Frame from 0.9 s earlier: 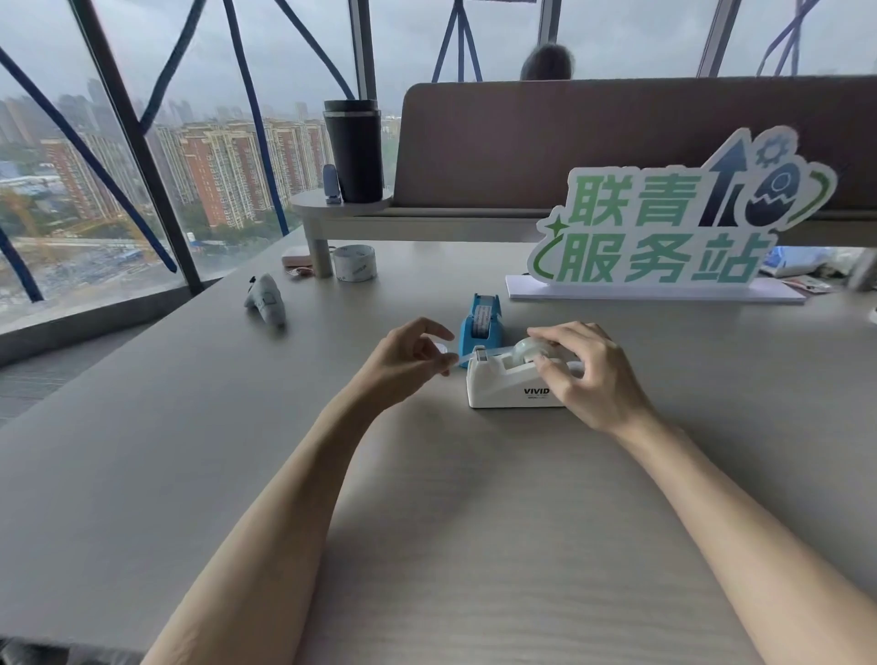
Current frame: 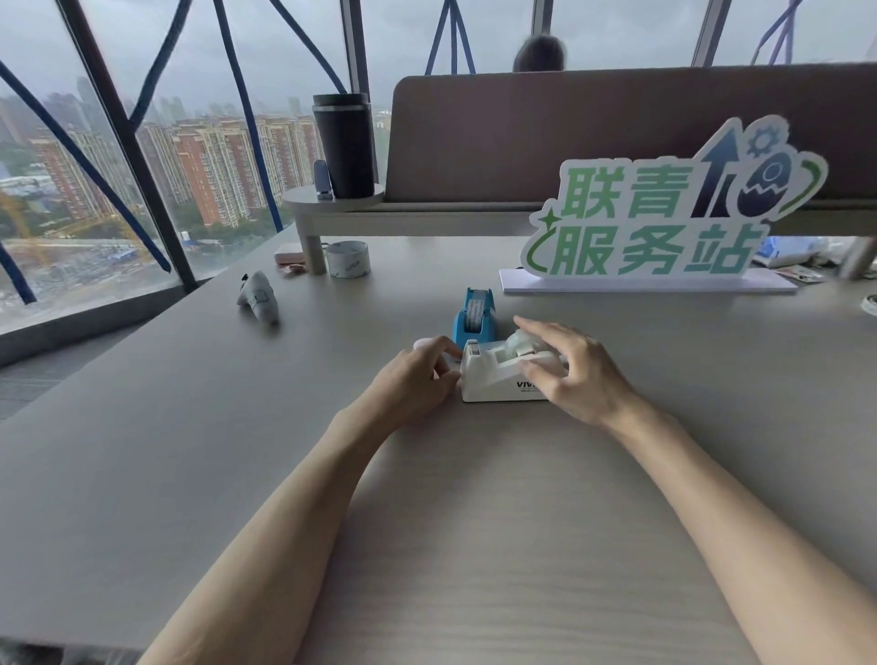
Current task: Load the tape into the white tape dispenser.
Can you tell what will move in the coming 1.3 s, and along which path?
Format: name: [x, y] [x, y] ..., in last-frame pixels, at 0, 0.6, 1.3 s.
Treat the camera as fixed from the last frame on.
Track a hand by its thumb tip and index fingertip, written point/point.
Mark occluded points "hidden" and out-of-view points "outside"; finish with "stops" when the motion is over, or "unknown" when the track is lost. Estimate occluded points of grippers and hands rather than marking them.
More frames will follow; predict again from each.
white tape dispenser with tape roll: [513, 374] [548, 379] [540, 348]
left hand: [454, 372]/[458, 358] [474, 379]/[473, 370] [467, 346]/[456, 310]
right hand: [521, 363]/[514, 320] [537, 376]/[548, 338] [516, 357]/[557, 357]

